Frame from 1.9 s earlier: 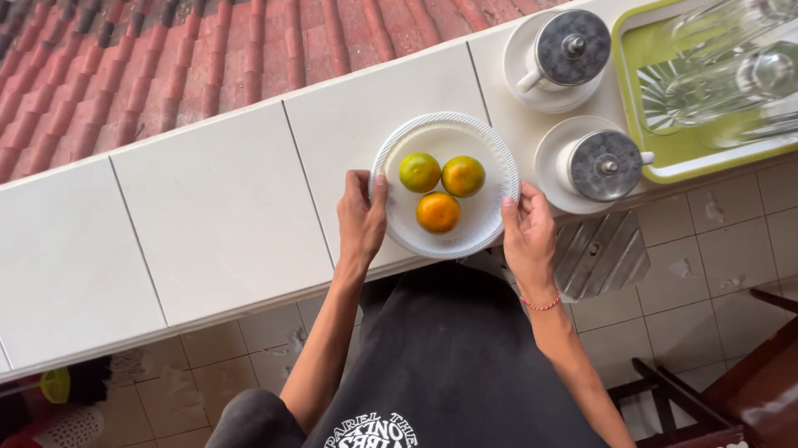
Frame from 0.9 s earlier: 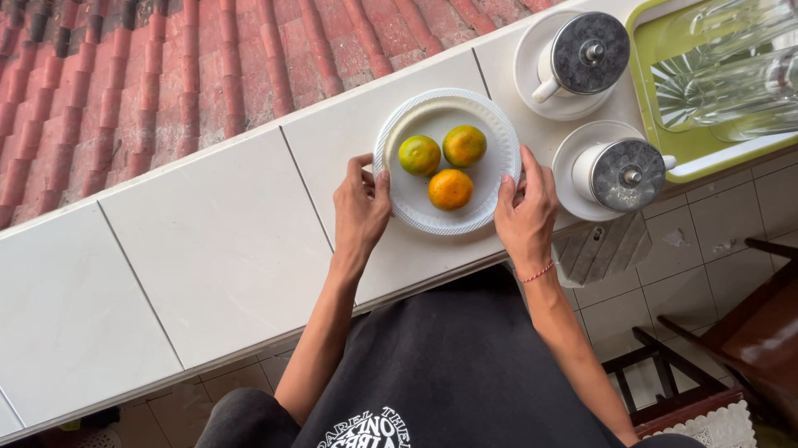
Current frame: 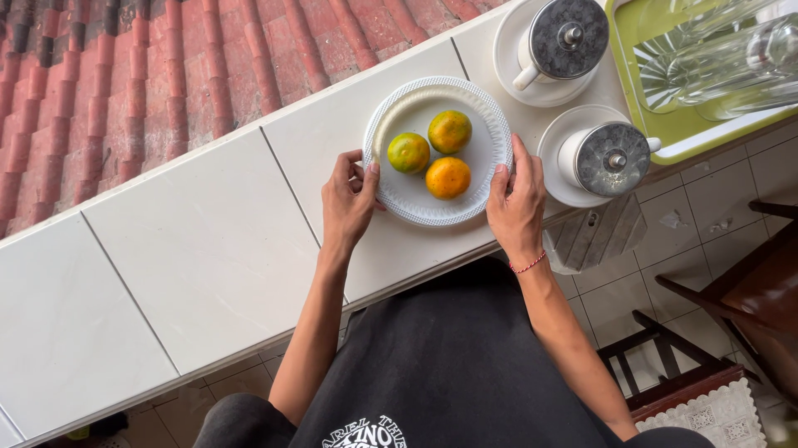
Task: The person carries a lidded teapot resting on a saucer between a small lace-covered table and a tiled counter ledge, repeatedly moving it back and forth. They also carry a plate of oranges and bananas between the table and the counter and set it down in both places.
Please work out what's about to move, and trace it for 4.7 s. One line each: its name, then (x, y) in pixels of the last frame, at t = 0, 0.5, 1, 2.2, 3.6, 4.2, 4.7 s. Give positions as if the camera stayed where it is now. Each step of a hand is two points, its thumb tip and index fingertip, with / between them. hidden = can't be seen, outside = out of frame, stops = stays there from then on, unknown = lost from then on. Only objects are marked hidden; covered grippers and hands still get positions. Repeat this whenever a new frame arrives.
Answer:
left hand: (376, 164)/(370, 156) (379, 166)/(374, 160) (382, 166)/(377, 163) (388, 166)/(382, 163) outside outside outside
right hand: (500, 168)/(515, 135) (505, 167)/(517, 134) (505, 167)/(521, 139) (505, 176)/(523, 152) outside outside outside

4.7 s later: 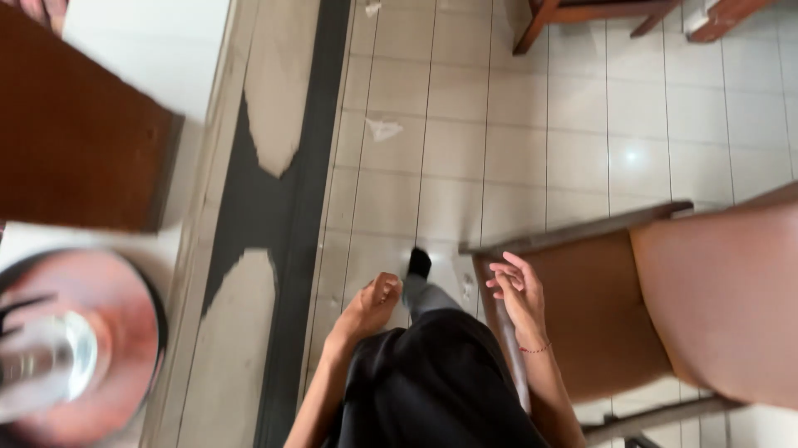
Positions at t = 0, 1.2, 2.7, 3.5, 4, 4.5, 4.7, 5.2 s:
left hand: (395, 289)/(393, 281) outside outside outside outside outside outside outside
right hand: (499, 271)/(504, 256) outside outside outside outside outside outside outside

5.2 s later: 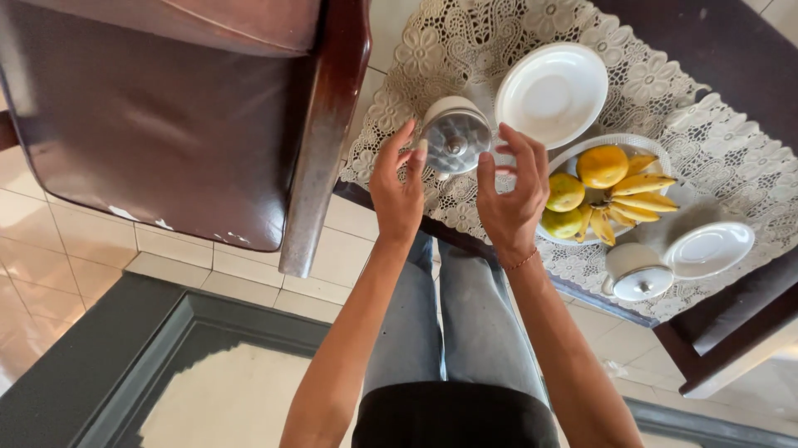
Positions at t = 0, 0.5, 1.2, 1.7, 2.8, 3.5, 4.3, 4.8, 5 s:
white teapot cup with metal lid: (454, 136) (456, 132) (453, 131) (508, 143) (556, 111) (550, 113) (563, 410) outside outside
white saucer: (551, 96) (551, 96) (551, 96) (551, 96) (551, 96) (546, 93) (567, 382) outside outside
left hand: (423, 146)/(413, 121) (414, 148)/(416, 137) (433, 141)/(423, 122) (511, 139)/(496, 117) (563, 99)/(531, 82) (572, 106)/(535, 83) outside outside outside
right hand: (485, 153)/(501, 124) (456, 152)/(459, 136) (480, 123)/(483, 104) (563, 139)/(570, 123) (635, 96)/(642, 79) (621, 104)/(636, 69) outside outside outside

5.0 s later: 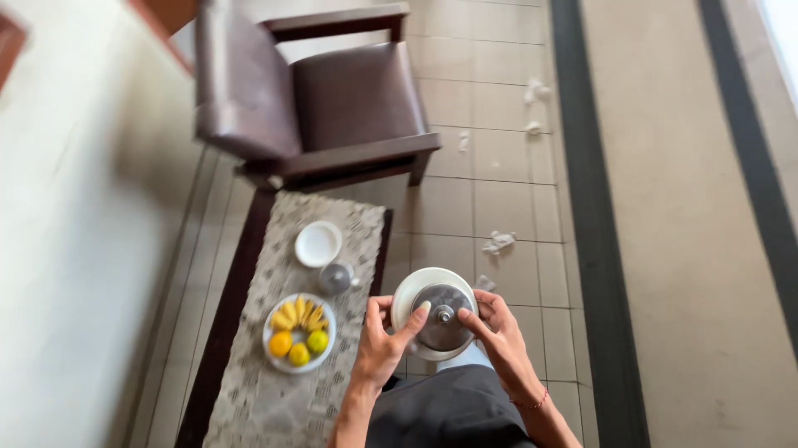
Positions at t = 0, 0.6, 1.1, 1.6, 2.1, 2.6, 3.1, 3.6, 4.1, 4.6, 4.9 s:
white teapot cup with metal lid: (443, 316) (639, 134) (642, 10) outside outside outside outside outside outside outside outside
white saucer: (434, 312) (592, 168) (601, 62) outside outside outside outside outside outside stops
left hand: (422, 312)/(403, 302) (619, 123)/(584, 133) (626, 5)/(594, 23) outside outside outside outside outside outside outside outside
right hand: (463, 311)/(469, 293) (651, 143)/(644, 150) (653, 24)/(643, 48) outside outside outside outside outside outside outside outside

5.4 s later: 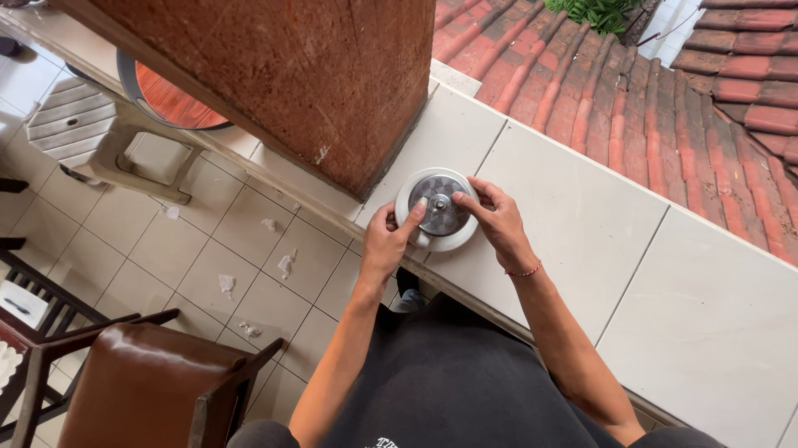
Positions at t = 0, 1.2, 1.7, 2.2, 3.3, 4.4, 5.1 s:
white teapot cup with metal lid: (439, 204) (459, 169) (478, 138) (478, 137) (481, 139) hidden hidden
white saucer: (438, 209) (456, 175) (472, 148) (472, 147) (480, 150) hidden hidden
left hand: (422, 207)/(411, 206) (436, 169)/(402, 160) (457, 139)/(426, 135) (456, 137)/(429, 131) (464, 234)/(454, 214) outside outside
right hand: (458, 197)/(461, 181) (476, 174)/(487, 160) (496, 142)/(498, 131) (496, 142)/(499, 131) (578, 266)/(565, 250) outside outside

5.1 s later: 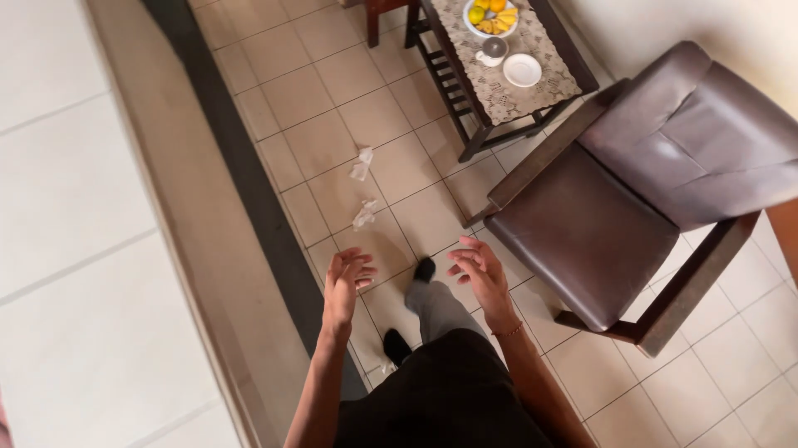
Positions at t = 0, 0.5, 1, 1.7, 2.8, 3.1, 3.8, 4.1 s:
white teapot cup with metal lid: (494, 50) (494, 50) (494, 50) (494, 50) (498, 47) (497, 48) (516, 55) (525, 66)
left hand: (357, 260)/(360, 250) (419, 82)/(423, 83) outside outside (521, 15)/(522, 18) (521, 17)/(520, 20) (540, 20)/(538, 22) (549, 32)/(545, 34)
right hand: (462, 257)/(461, 239) (475, 69)/(472, 69) outside outside (526, 24)/(529, 29) (525, 24)/(528, 31) (543, 28)/(545, 40) (552, 39)/(551, 51)

